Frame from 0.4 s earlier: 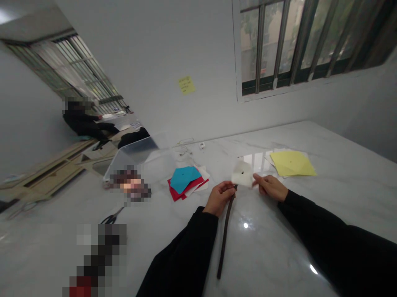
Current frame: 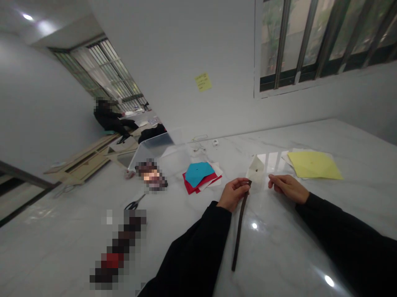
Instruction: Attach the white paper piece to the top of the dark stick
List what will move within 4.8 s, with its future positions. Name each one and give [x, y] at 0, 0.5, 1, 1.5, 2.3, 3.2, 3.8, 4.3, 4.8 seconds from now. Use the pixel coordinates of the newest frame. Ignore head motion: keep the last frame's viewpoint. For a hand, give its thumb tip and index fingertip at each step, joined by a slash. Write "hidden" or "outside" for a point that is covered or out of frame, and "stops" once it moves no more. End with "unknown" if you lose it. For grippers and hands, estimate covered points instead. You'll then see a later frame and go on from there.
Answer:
dark brown stick: [239, 224] [237, 224] [235, 211] [237, 219] [237, 217] [254, 234] [277, 245] [276, 243] [275, 242]
white paper square: [256, 169] [263, 177] [237, 158] [253, 164] [252, 165] [259, 171] stops
left hand: [251, 188]/[249, 181] [255, 193]/[254, 186] [237, 177]/[234, 173] [248, 182]/[245, 177] [247, 181]/[244, 177] [258, 191]/[253, 187] [249, 185]/[239, 182] [160, 175]/[131, 183] unknown
right hand: [269, 175]/[270, 189] [269, 177]/[267, 173] [266, 181]/[278, 199] [269, 173]/[268, 166] [272, 172]/[281, 160] [259, 189]/[258, 195] [259, 190]/[260, 195] stops

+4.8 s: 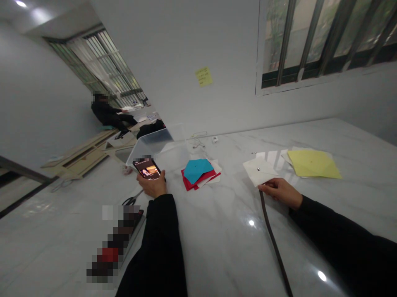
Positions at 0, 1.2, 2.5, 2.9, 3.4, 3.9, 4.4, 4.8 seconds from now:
dark brown stick: [272, 239] [265, 227] [244, 211] [242, 214] [245, 214] [262, 226] [266, 240] [267, 240]
white paper square: [259, 171] [265, 163] [253, 156] [256, 161] [252, 159] [257, 160] [252, 169] [250, 170]
right hand: [258, 187]/[261, 192] [262, 179]/[262, 183] [262, 177]/[272, 192] [273, 167]/[273, 163] [262, 179]/[273, 192] [257, 187]/[255, 193] [255, 196]/[259, 203] [254, 197]/[259, 203]

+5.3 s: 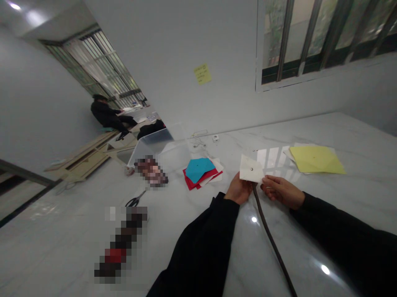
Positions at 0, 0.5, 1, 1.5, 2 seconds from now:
dark brown stick: [270, 238] [263, 239] [261, 240] stops

